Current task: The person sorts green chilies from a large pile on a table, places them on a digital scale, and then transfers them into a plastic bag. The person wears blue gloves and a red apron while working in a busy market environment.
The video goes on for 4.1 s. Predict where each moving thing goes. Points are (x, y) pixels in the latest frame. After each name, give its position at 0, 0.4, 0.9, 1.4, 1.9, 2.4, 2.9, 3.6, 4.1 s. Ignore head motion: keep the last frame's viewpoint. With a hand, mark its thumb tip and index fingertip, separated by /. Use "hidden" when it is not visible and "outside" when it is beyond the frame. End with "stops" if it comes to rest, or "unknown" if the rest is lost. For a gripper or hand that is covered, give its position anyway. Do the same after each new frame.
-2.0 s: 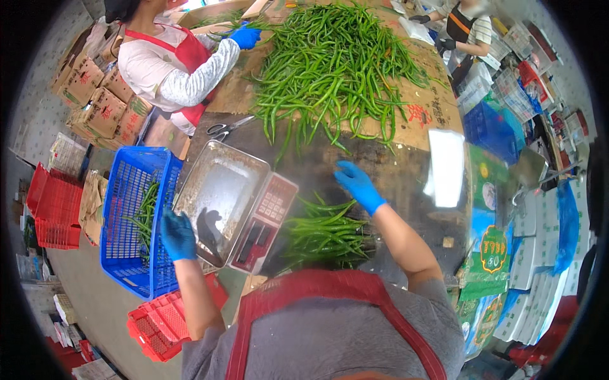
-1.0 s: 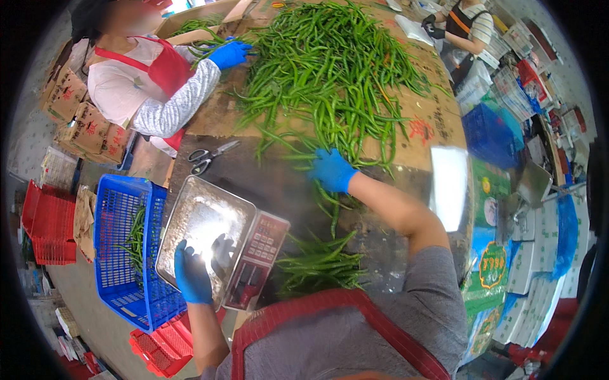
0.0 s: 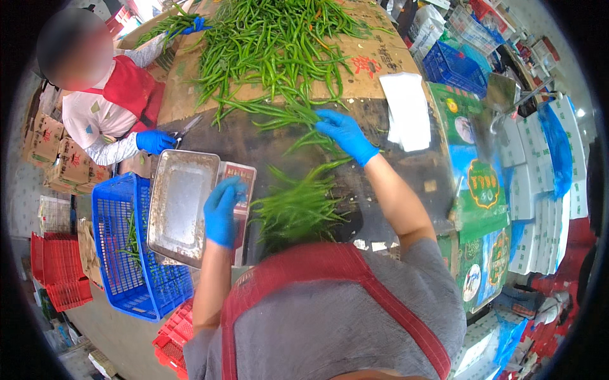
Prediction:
green chili: (303, 111) (278, 134) (243, 152) (300, 177) hidden hidden hidden hidden hidden
green chili: hidden (321, 165) (293, 169) (330, 169) hidden hidden hidden hidden hidden
green chili: hidden hidden hidden hidden (327, 179) (289, 190) (122, 225) hidden hidden
green chili: hidden hidden hidden hidden hidden hidden (325, 137) (298, 174) (291, 175)
left hand: (233, 190)/(236, 179) (289, 148)/(291, 132) (258, 164)/(259, 153) (286, 186)/(291, 174) (311, 167)/(314, 149) (263, 181)/(267, 166) (126, 245)/(127, 231) (271, 161)/(277, 147) (251, 167)/(261, 158)
right hand: (318, 126)/(316, 114) (310, 159)/(300, 156) (329, 171)/(326, 171) (347, 184)/(347, 180) (341, 179)/(326, 187) (323, 194)/(306, 191) (343, 135)/(342, 129) (321, 191)/(308, 192) (325, 192)/(319, 185)

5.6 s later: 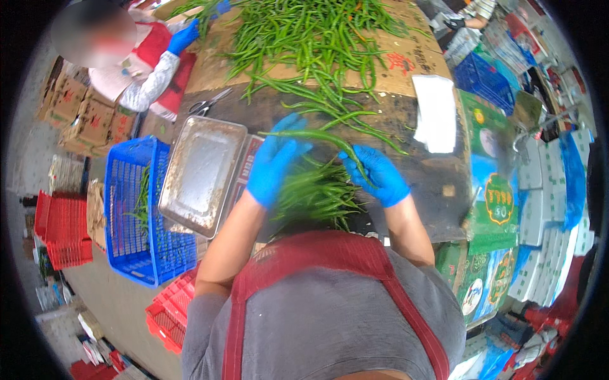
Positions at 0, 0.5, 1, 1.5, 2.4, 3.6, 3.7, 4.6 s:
long curved green chili: (322, 137) (282, 143) (268, 152) hidden hidden hidden hidden hidden
green chili: hidden hidden hidden (342, 119) (282, 150) hidden hidden hidden
green chili: hidden hidden hidden hidden hidden (303, 113) (295, 125) (280, 156)
left hand: (293, 140)/(297, 121) (251, 142)/(254, 129) (260, 138)/(264, 122) (331, 189)/(338, 178) (254, 145)/(263, 138) (221, 160)/(226, 149) (248, 143)/(250, 130) (233, 152)/(246, 137)
right hand: (358, 151)/(344, 155) (332, 159)/(318, 156) (308, 195)/(303, 195) (361, 119)/(360, 112) (341, 156)/(324, 149) (329, 132)/(327, 137) (328, 145)/(326, 146) (320, 182)/(320, 170)

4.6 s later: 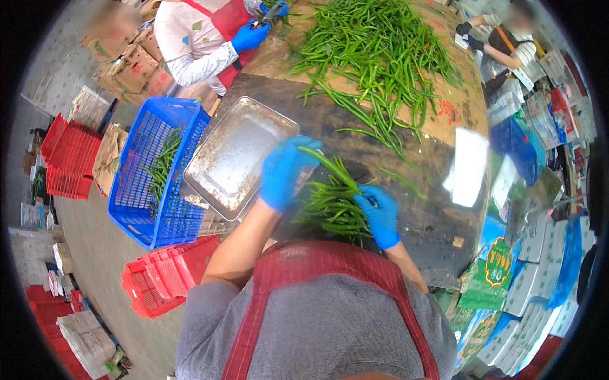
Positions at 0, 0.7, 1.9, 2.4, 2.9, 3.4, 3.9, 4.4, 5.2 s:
green chili: hidden (373, 156) (333, 181) (174, 146) (142, 158) hidden hidden hidden hidden
green chili: hidden hidden hidden hidden hidden (364, 137) (355, 162) (352, 159) (354, 201)
left hand: (290, 147)/(305, 137) (255, 153)/(259, 144) (307, 154)/(319, 156) (150, 156)/(156, 153) (123, 171)/(131, 167) (261, 134)/(268, 127) (346, 148)/(353, 138) (326, 142)/(332, 131) (345, 207)/(352, 190)
right hand: (354, 200)/(357, 189) (384, 179)/(387, 175) (353, 194)/(352, 186) (369, 151)/(369, 147) (375, 145)/(378, 137) (390, 157)/(393, 151) (375, 185)/(368, 180) (379, 197)/(378, 189) (359, 208)/(359, 200)

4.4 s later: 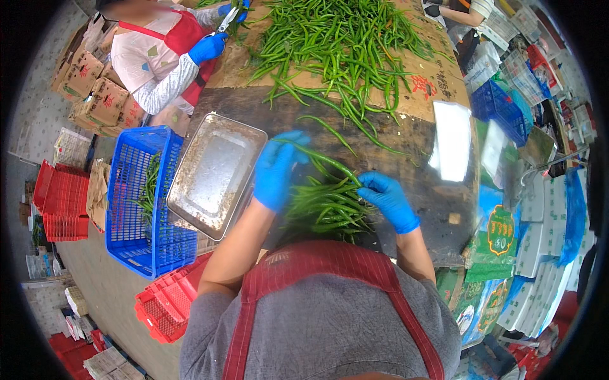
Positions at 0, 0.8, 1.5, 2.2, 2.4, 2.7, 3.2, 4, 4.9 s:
green chili: (324, 159) (335, 199) hidden hidden hidden hidden hidden hidden hidden
curved green chili: (328, 128) (328, 128) (328, 128) (328, 128) (328, 128) (328, 128) (328, 127) (322, 179) (323, 194)
left hand: (292, 147)/(297, 134) (326, 207)/(331, 188) (334, 196)/(341, 183) (328, 214)/(329, 204) (322, 187)/(324, 179) (346, 202)/(353, 194) (303, 191)/(310, 186) (284, 150)/(288, 138) (276, 173)/(280, 161)
right hand: (359, 192)/(357, 183) (342, 205)/(341, 197) (345, 193)/(340, 196) (334, 215)/(332, 214) (361, 218)/(353, 218) (397, 170)/(402, 163) (341, 148)/(346, 148) (352, 203)/(352, 205) (356, 223)/(360, 217)

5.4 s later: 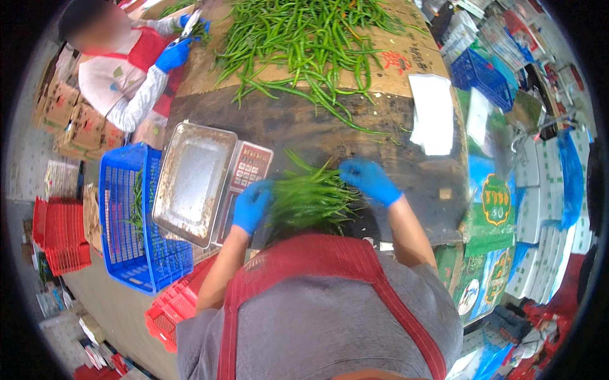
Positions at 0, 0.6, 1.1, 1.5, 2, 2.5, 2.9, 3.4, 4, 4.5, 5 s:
long thin green chili: (348, 123) (298, 136) (289, 153) (275, 146) (277, 156) (280, 155) (309, 162) hidden hidden hidden hidden
left hand: (266, 191)/(269, 182) (274, 156)/(280, 143) (277, 150)/(285, 137) (246, 143)/(252, 133) (250, 151)/(258, 139) (250, 153)/(256, 137) (290, 168)/(296, 155) (307, 191)/(308, 172) (317, 196)/(314, 175) (320, 199)/(316, 175) (317, 185)/(310, 171)
right hand: (345, 173)/(346, 167) (335, 152)/(326, 155) (324, 177)/(308, 179) (373, 155)/(365, 148) (341, 161)/(339, 154) (355, 164)/(343, 159) (365, 155)/(358, 152) (339, 104)/(341, 97) (339, 114)/(336, 95) (298, 134)/(300, 115) (316, 124)/(316, 119)

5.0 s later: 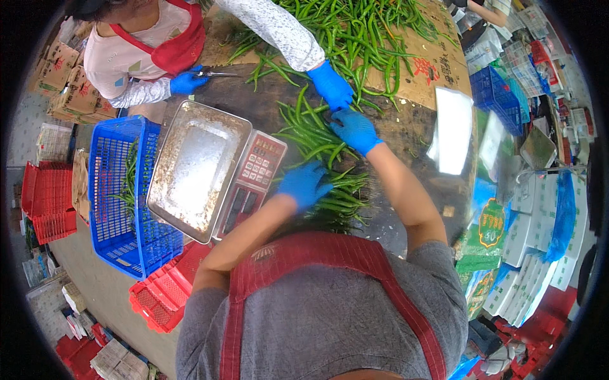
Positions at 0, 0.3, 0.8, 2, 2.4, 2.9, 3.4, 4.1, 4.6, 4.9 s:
curved green chili: hidden hidden hidden (332, 146) (290, 133) (336, 177) (352, 189) hidden hidden hidden
left hand: (328, 187)/(321, 170) (327, 188)/(321, 172) (322, 182)/(320, 163) (299, 158)/(306, 151) (245, 138)/(253, 129) (315, 193)/(315, 178) (342, 203)/(337, 177) (335, 217)/(339, 190) (330, 210)/(333, 185) (328, 208)/(329, 187)
right hand: (335, 121)/(335, 115) (357, 136)/(347, 127) (372, 144)/(370, 136) (359, 158)/(354, 143) (356, 135)/(355, 124) (322, 150)/(322, 117) (330, 144)/(328, 118) (322, 176)/(325, 171) (322, 172)/(319, 161) (322, 138)/(327, 118)

